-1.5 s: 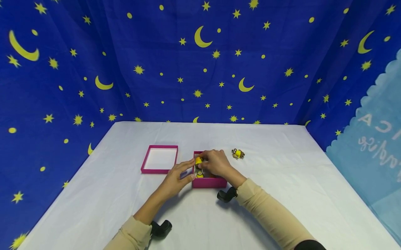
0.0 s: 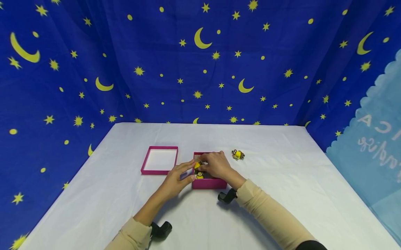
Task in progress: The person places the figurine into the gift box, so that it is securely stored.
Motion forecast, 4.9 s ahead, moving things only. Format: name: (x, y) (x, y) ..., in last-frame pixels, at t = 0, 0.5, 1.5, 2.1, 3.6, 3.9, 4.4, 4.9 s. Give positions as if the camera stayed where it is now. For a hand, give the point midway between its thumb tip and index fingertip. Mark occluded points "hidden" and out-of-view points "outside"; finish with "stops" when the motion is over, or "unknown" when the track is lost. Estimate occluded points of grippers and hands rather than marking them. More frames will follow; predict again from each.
right hand: (197, 164) (199, 162) (217, 151) (230, 149) (236, 153) stops

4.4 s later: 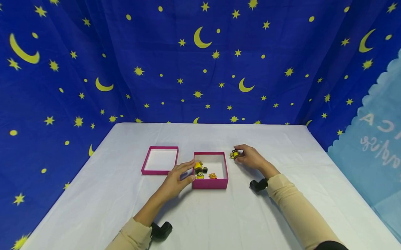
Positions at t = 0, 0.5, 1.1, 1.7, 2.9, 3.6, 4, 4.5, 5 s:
yellow minion figurine with goggles: (236, 155) (236, 155) (238, 155) (236, 154) (218, 158) (213, 160) (212, 163) stops
right hand: (234, 154) (235, 155) (236, 155) (234, 154) (216, 159) (212, 160) (211, 163) (210, 165) (209, 166)

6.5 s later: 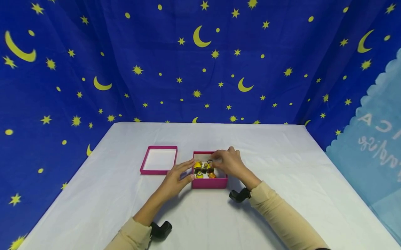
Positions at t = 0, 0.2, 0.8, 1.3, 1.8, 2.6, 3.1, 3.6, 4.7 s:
left hand: (193, 169) (193, 169) (187, 162) (170, 157) (158, 155) (146, 155) (145, 157) (145, 159) (144, 163)
right hand: (209, 161) (212, 157) (209, 154) (196, 156) (181, 158) (169, 162) stops

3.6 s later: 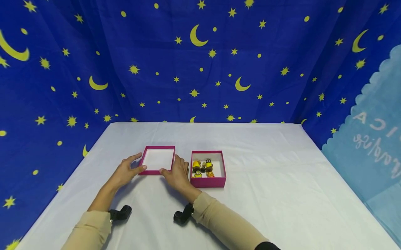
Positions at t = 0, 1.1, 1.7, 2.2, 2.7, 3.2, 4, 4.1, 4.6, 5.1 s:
pink gift box lid: (157, 160) (157, 160) (153, 154) (156, 148) (167, 144) (182, 141) (199, 141) (200, 141) (204, 145) (208, 152)
left hand: (142, 160) (142, 164) (138, 158) (140, 152) (150, 150) (166, 147) (182, 148) (183, 148) (186, 152) (190, 157)
right hand: (167, 163) (165, 164) (163, 159) (168, 154) (179, 151) (195, 148) (211, 145) (212, 146) (217, 150) (222, 155)

